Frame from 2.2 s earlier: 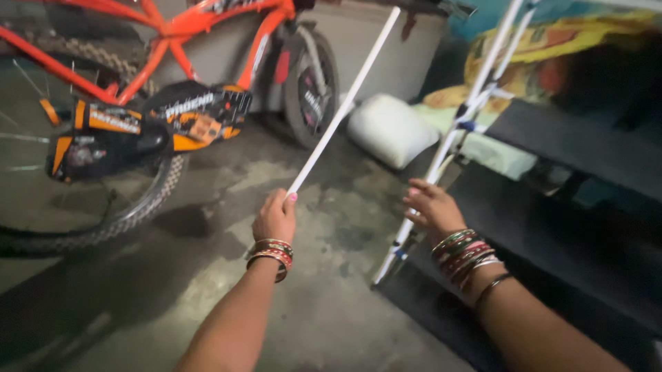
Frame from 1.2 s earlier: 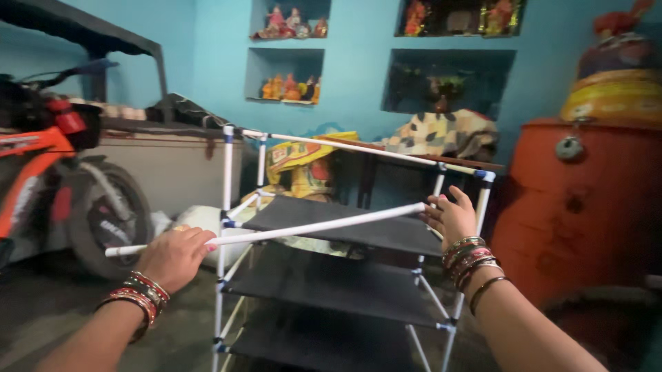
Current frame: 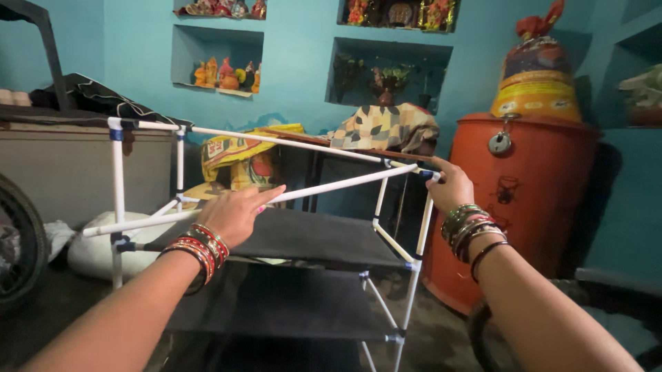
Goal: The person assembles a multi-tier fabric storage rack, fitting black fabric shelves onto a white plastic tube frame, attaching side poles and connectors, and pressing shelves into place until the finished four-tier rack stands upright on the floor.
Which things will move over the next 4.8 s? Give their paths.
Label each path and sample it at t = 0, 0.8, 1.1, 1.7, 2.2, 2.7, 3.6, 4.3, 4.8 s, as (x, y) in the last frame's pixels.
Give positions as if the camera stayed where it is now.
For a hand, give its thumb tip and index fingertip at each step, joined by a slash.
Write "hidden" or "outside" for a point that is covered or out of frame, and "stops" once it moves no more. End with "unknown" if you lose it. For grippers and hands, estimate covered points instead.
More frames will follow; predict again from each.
long white plastic tube: (253, 202) (262, 193) (266, 182) (276, 170) (280, 169) (286, 173) (254, 169) (257, 164) (261, 156)
white tube rack with black fabric shelves: (274, 289) (270, 298) (264, 301) (258, 303) (275, 302) (289, 303) (291, 287) stops
left hand: (262, 208)/(283, 187) (276, 196)/(283, 189) (280, 184)/(282, 181) (285, 168)/(278, 177) (226, 154)/(227, 145) (120, 142)/(128, 133) (127, 141)/(130, 137) (114, 147)/(133, 138) (123, 127)/(133, 117)
right hand: (430, 181)/(434, 158) (434, 189)/(425, 173) (440, 193)/(424, 173) (437, 199)/(422, 174) (418, 194)/(421, 165) (275, 199)/(261, 166) (218, 161)/(221, 157) (223, 162)/(223, 158) (229, 149)/(228, 146)

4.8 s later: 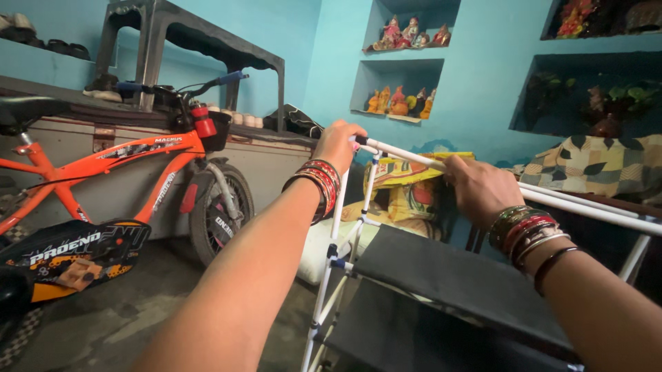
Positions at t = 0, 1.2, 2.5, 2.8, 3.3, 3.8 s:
long white plastic tube: (491, 185) (498, 188) (499, 189) (504, 188) (506, 196) (504, 194)
left hand: (354, 145)/(364, 137) (353, 153)/(365, 142) (353, 197)/(346, 197) (357, 197)/(343, 181) (358, 157)/(363, 150) (353, 156)/(367, 147)

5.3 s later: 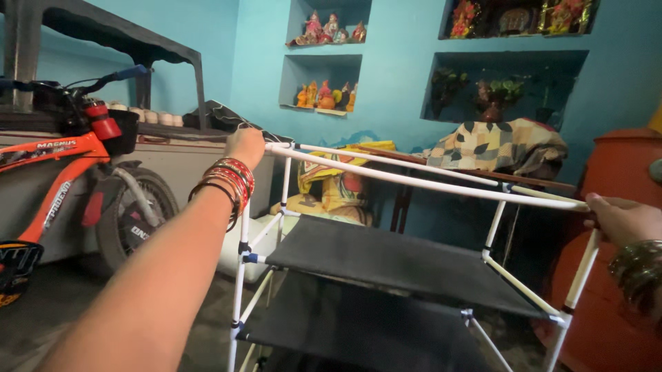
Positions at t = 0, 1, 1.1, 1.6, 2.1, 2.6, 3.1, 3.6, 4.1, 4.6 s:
long white plastic tube: (419, 184) (432, 182) (432, 188) (421, 187) (418, 186) (419, 183) (422, 180) (424, 175) (430, 180) (420, 191)
white tube rack with black fabric shelves: (383, 315) (385, 329) (384, 337) (381, 338) (381, 331) (373, 327) (373, 325) (378, 323) (376, 323) (376, 332)
left hand: (258, 137)/(258, 143) (261, 165)/(257, 172) (261, 171)/(256, 174) (245, 240)/(246, 234) (248, 278)/(239, 271) (246, 291)/(247, 286) (246, 294)/(243, 293) (245, 326)/(240, 324) (251, 337)/(239, 323) (343, 299)/(341, 264)
right hand: (594, 199)/(597, 208) (573, 235)/(577, 241) (568, 243)/(575, 248) (550, 299)/(562, 302) (551, 319)/(564, 318) outside outside outside outside (469, 342)/(498, 308)

